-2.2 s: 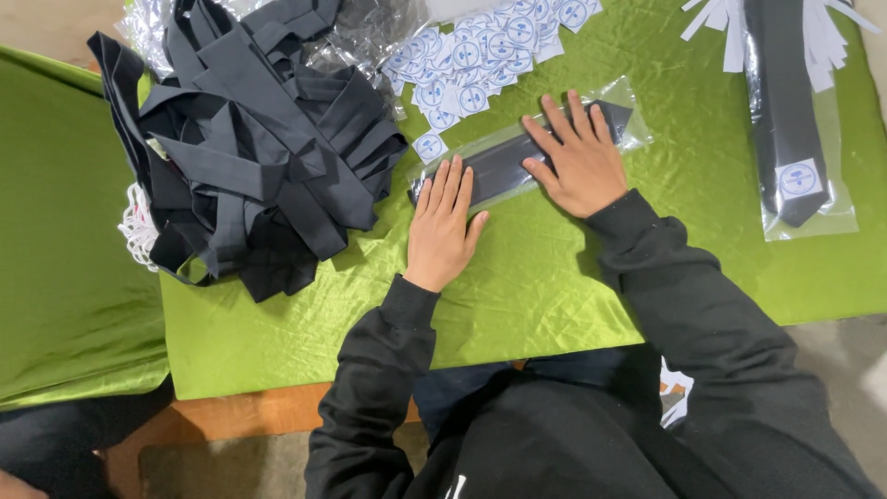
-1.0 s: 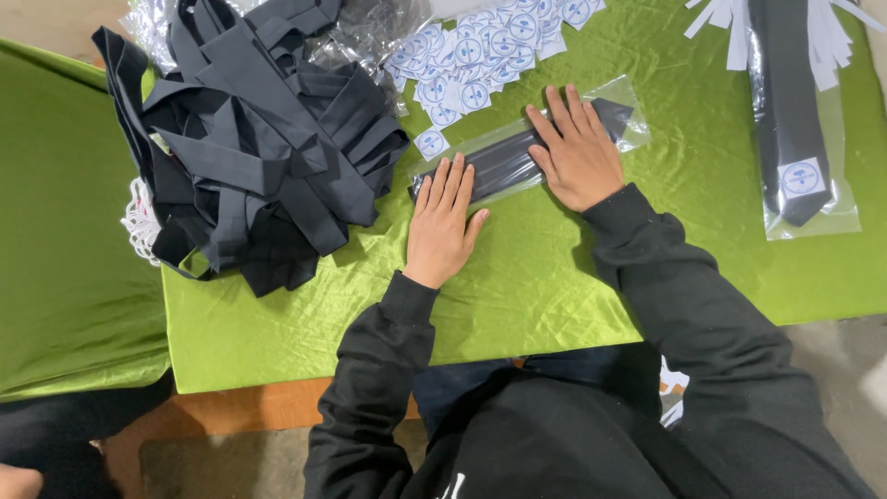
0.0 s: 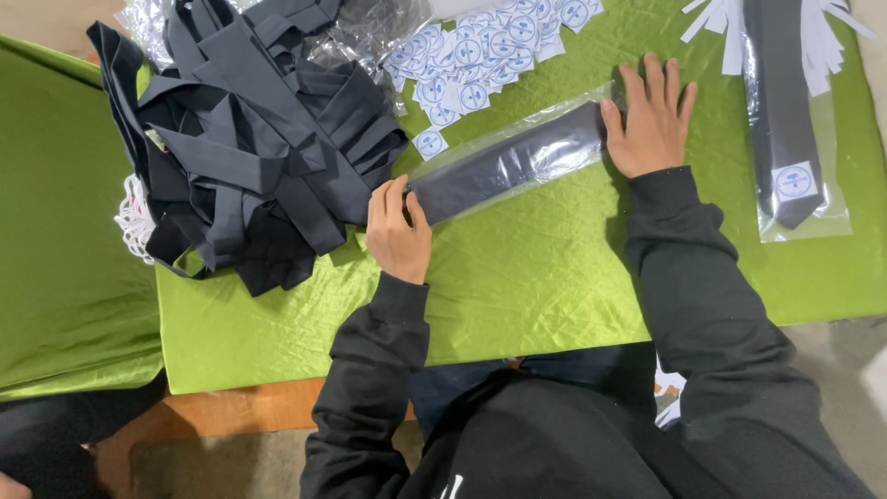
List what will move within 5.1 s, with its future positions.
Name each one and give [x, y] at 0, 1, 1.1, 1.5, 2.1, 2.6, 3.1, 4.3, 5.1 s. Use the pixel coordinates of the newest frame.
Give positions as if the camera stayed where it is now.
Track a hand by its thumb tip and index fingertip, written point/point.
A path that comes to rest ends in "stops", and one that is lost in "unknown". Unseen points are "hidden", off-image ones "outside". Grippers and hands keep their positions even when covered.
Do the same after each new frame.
left hand: [406, 193]/[404, 178] [417, 191]/[402, 177] [416, 191]/[402, 177] [424, 194]/[416, 180] [461, 212]/[458, 176] [441, 225]/[445, 180] [435, 215]/[430, 181] [411, 188]/[398, 167] [495, 221]/[485, 179]
right hand: [609, 101]/[625, 67] [620, 95]/[625, 96] [621, 94]/[625, 92] [603, 99]/[606, 95] [519, 168]/[520, 119] [549, 167]/[569, 90] [541, 183]/[545, 125] [619, 98]/[635, 65] [481, 201]/[467, 163]

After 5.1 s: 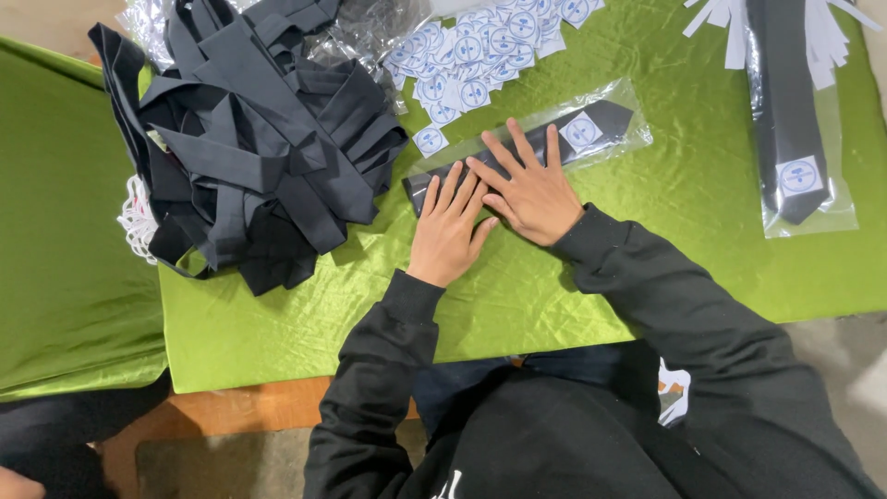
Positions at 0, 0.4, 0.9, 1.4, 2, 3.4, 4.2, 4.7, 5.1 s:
dark necktie in clear plastic sleeve: [521, 157] [521, 156] [521, 156] [516, 159] [511, 165] [515, 161] [524, 203] stops
left hand: [497, 219]/[487, 177] [505, 235]/[488, 177] [504, 235]/[490, 181] [430, 189]/[401, 172] [404, 168]/[394, 148] [489, 162]/[473, 133] [477, 156]/[492, 155] [491, 161]/[497, 159] [494, 165]/[493, 160]
right hand: [483, 198]/[469, 160] [536, 156]/[539, 113] [618, 107]/[630, 70] [609, 111]/[611, 83] [558, 149]/[562, 121] [540, 159]/[533, 129] [548, 141]/[538, 136] [539, 148]/[539, 161] [532, 152]/[539, 169]

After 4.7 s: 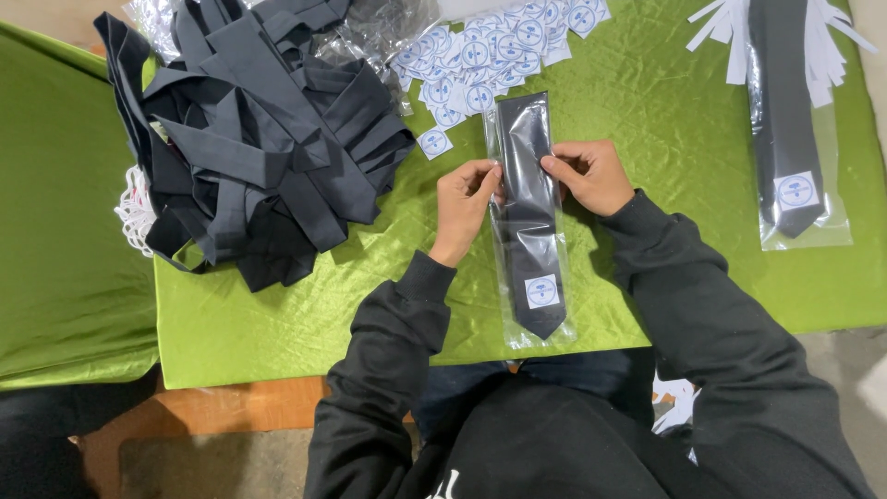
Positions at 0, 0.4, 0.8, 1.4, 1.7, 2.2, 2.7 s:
dark necktie in clear plastic sleeve: [532, 215] [532, 216] [531, 210] [526, 213] [526, 211] [535, 177] [531, 146]
left hand: [499, 169]/[505, 167] [501, 173]/[500, 167] [476, 161]/[492, 162] [480, 161]/[491, 159] [479, 160]/[490, 155] [508, 182]/[489, 127] [507, 183]/[502, 136]
right hand: [546, 158]/[545, 170] [538, 162]/[545, 178] [555, 145]/[548, 161] [554, 146]/[548, 155] [555, 144]/[550, 152] [551, 156]/[555, 105] [558, 150]/[577, 80]

